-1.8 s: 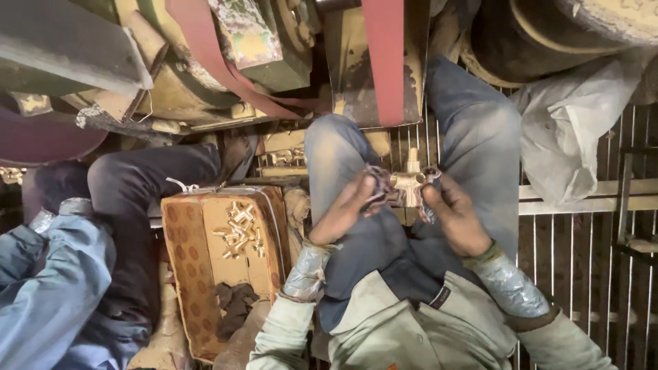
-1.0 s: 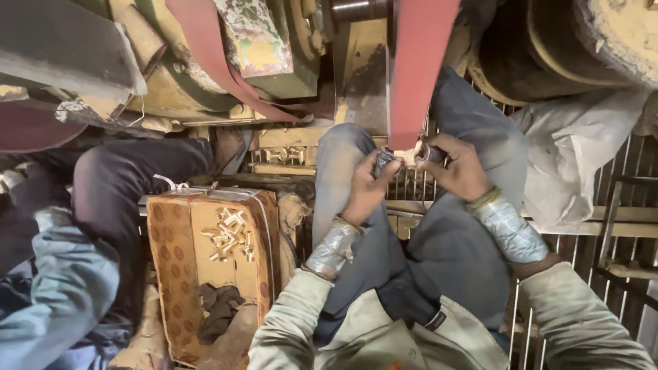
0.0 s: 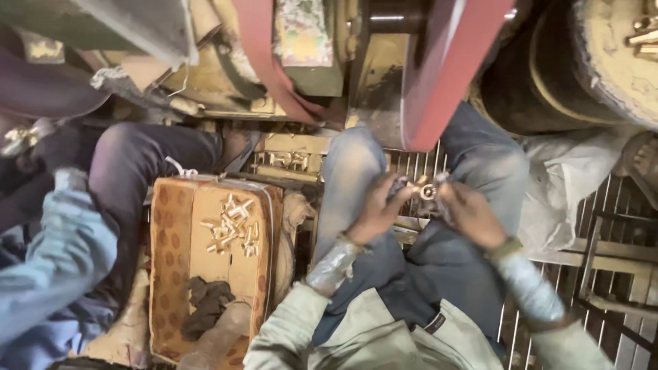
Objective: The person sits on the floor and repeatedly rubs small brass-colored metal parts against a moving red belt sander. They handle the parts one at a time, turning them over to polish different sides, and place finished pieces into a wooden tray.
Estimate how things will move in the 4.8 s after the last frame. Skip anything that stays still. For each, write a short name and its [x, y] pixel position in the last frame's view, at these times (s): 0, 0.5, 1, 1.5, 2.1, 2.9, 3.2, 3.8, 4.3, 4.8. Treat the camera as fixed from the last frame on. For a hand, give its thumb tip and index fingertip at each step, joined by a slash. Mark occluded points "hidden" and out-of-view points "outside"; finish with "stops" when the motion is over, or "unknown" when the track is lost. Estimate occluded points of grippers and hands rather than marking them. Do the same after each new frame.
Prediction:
brass cross-shaped fitting: [425, 190] [433, 163] [435, 170] [418, 199] [423, 194] [429, 173] [435, 175] [418, 194] [420, 161] [420, 157]
small blue-grey patterned rag: [398, 187] [408, 166] [411, 168] [396, 224] [380, 198] [403, 172] [409, 172] [392, 194] [391, 169] [392, 159]
small blue and pink striped rag: [443, 193] [453, 162] [454, 170] [442, 193] [439, 205] [453, 170] [457, 169] [438, 200] [444, 158] [434, 158]
left hand: [411, 187]/[406, 179] [420, 170]/[418, 157] [425, 168]/[423, 165] [388, 204]/[411, 215] [390, 199]/[393, 192] [415, 174]/[416, 164] [422, 174]/[422, 164] [403, 201]/[404, 185] [405, 172]/[403, 161] [403, 160]/[401, 154]
right hand: [442, 188]/[437, 188] [452, 170]/[453, 149] [453, 156]/[447, 152] [434, 204]/[437, 184] [422, 212]/[428, 190] [442, 183]/[441, 158] [450, 168]/[441, 163] [441, 212]/[438, 187] [428, 169]/[430, 153] [422, 141]/[422, 158]

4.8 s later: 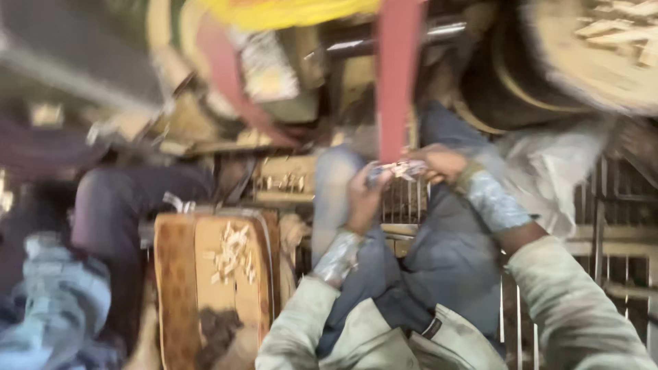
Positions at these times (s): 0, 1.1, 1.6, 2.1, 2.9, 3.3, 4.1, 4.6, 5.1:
brass cross-shaped fitting: hidden hidden [239, 246] [254, 243] [397, 215] [407, 195] [420, 151] [423, 163] [396, 159]
small blue-grey patterned rag: [376, 174] [389, 196] [236, 264] [255, 250] [362, 219] [379, 192] [402, 162] [413, 171] [372, 159]
small blue and pink striped rag: [417, 168] [428, 138] [419, 193] [409, 190] [413, 209] [442, 195] [445, 143] [451, 162] [421, 167]
left hand: [386, 174]/[384, 168] [403, 202]/[395, 186] [246, 255]/[241, 254] [259, 249]/[251, 246] [355, 210]/[370, 207] [386, 187]/[393, 187] [396, 151]/[402, 146] [408, 158]/[417, 157] [378, 150]/[383, 154]
right hand: [404, 153]/[406, 169] [427, 146]/[447, 141] [414, 201]/[428, 185] [405, 201]/[417, 184] [413, 203]/[398, 201] [454, 187]/[439, 184] [434, 150]/[438, 141] [434, 165]/[451, 153] [413, 165]/[415, 159]

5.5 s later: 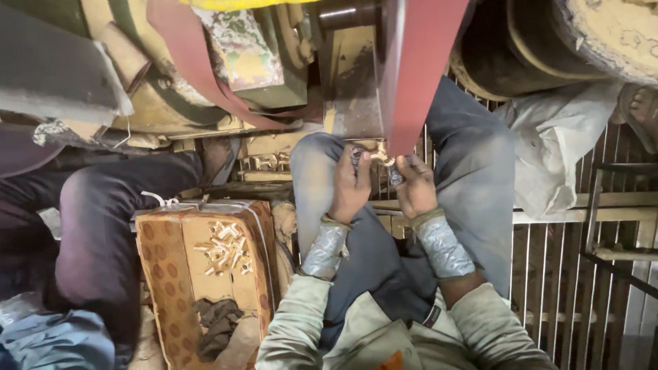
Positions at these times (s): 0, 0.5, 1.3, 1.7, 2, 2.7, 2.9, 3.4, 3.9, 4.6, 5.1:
brass cross-shaped fitting: [379, 154] [382, 172] [385, 213] [406, 166] [403, 163] [398, 186] [379, 179] [376, 157] [381, 186] [380, 198] [360, 187]
small blue-grey patterned rag: [357, 157] [364, 186] [360, 210] [383, 175] [383, 167] [372, 187] [354, 181] [354, 164] [359, 200] [353, 202] [338, 187]
small blue and pink striped rag: [399, 172] [401, 179] [411, 222] [430, 163] [426, 153] [421, 186] [409, 184] [396, 172] [403, 180] [408, 198] [384, 196]
left hand: [365, 155]/[366, 153] [376, 186]/[368, 172] [373, 211]/[373, 198] [394, 180]/[394, 163] [389, 163]/[393, 154] [380, 199]/[380, 178] [364, 188]/[367, 172] [368, 164]/[366, 151] [377, 202]/[369, 181] [368, 212]/[364, 188] [348, 190]/[354, 184]
right hand: [400, 159]/[395, 151] [409, 178]/[394, 171] [414, 225]/[407, 205] [429, 166]/[419, 158] [415, 156]/[417, 152] [414, 202]/[415, 177] [409, 189]/[405, 169] [405, 163]/[395, 156] [410, 183]/[402, 175] [411, 206]/[408, 189] [388, 195]/[383, 187]

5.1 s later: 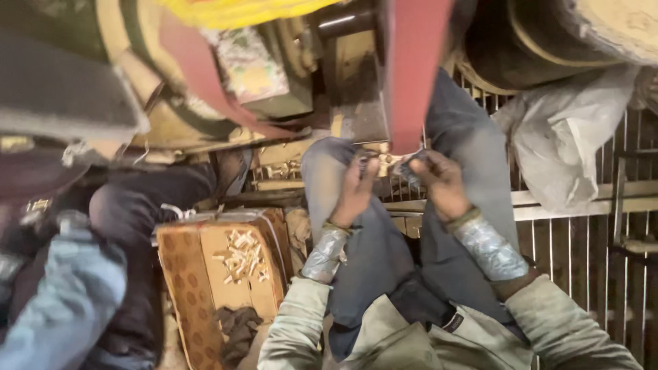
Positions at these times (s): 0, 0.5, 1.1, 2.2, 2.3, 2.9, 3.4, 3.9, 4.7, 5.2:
brass cross-shaped fitting: [387, 160] [405, 174] [432, 140] [444, 116] [443, 120] [429, 139] [418, 130] [414, 154] [440, 166] [426, 135]
small blue-grey patterned rag: [365, 161] [381, 174] [408, 147] [428, 133] [432, 133] [402, 142] [398, 131] [406, 169] [412, 154] [396, 144]
small blue and pink striped rag: [410, 166] [426, 173] [458, 125] [472, 110] [470, 115] [464, 143] [441, 140] [438, 168] [461, 171] [452, 126]
left hand: [375, 162]/[381, 159] [391, 173]/[396, 170] [418, 148]/[419, 144] [419, 121]/[425, 118] [422, 122]/[430, 117] [403, 142]/[411, 134] [408, 128]/[405, 120] [420, 167]/[405, 154] [419, 153]/[420, 148] [399, 140]/[403, 137]
right hand: [414, 164]/[409, 159] [420, 184]/[423, 161] [452, 138]/[447, 128] [462, 118]/[468, 110] [460, 121]/[471, 111] [456, 152]/[457, 141] [446, 131]/[439, 124] [446, 157]/[425, 162] [455, 183]/[452, 160] [441, 136]/[437, 117]

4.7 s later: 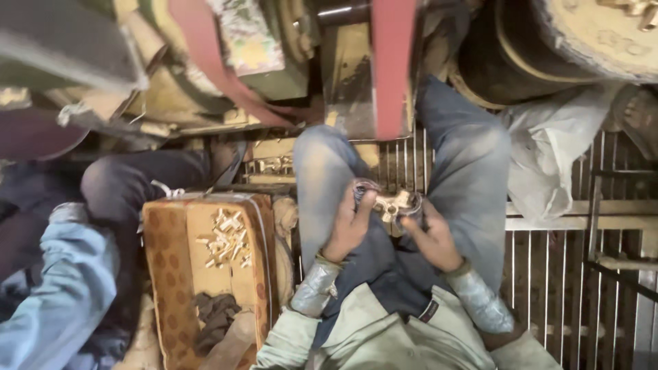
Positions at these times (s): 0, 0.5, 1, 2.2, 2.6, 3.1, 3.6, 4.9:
brass cross-shaped fitting: [392, 205] [385, 167] [385, 165] [381, 167] [373, 193] [363, 198] [376, 177] [394, 199]
small blue-grey patterned rag: [364, 191] [356, 171] [375, 169] [373, 176] [334, 198] [331, 197] [347, 175] [359, 193]
small blue and pink striped rag: [412, 210] [409, 163] [401, 170] [388, 191] [399, 192] [397, 201] [403, 186] [408, 212]
left hand: [371, 192]/[373, 185] [358, 168]/[364, 164] [380, 158]/[395, 152] [383, 182]/[373, 163] [346, 202]/[348, 186] [338, 187]/[348, 193] [355, 170]/[361, 170] [353, 179]/[371, 186]
right hand: [405, 221]/[406, 196] [397, 172]/[396, 151] [394, 174]/[405, 161] [379, 182]/[371, 175] [388, 206]/[387, 184] [384, 211]/[395, 189] [394, 191]/[397, 177] [404, 212]/[397, 201]

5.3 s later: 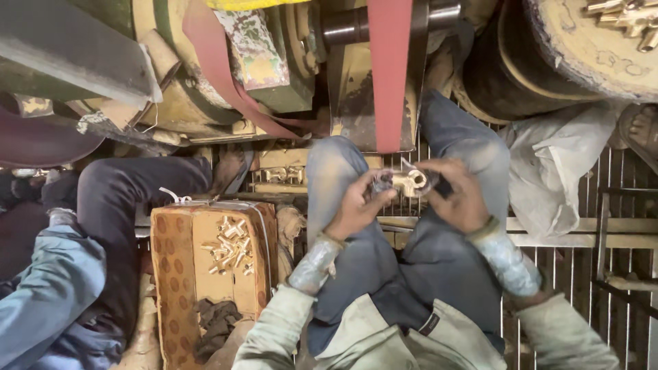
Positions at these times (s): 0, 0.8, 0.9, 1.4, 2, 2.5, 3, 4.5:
brass cross-shaped fitting: [409, 182] [419, 167] [418, 166] [409, 167] [420, 158] [390, 199] [399, 189] [414, 171]
small blue-grey patterned rag: [380, 184] [394, 170] [397, 171] [389, 174] [395, 161] [378, 228] [370, 201] [391, 170]
small blue and pink striped rag: [432, 180] [438, 168] [439, 167] [426, 173] [440, 157] [412, 189] [455, 179] [436, 165]
left hand: [392, 192]/[394, 172] [404, 171]/[400, 164] [405, 172]/[399, 164] [398, 183]/[399, 163] [405, 164]/[402, 155] [362, 205]/[392, 208] [378, 204]/[380, 192] [402, 170]/[401, 162]
right hand: [423, 191]/[423, 168] [434, 155]/[426, 166] [429, 153]/[424, 169] [432, 180]/[430, 155] [429, 143]/[424, 150] [407, 202]/[402, 180] [456, 187]/[453, 172] [429, 160]/[419, 157]

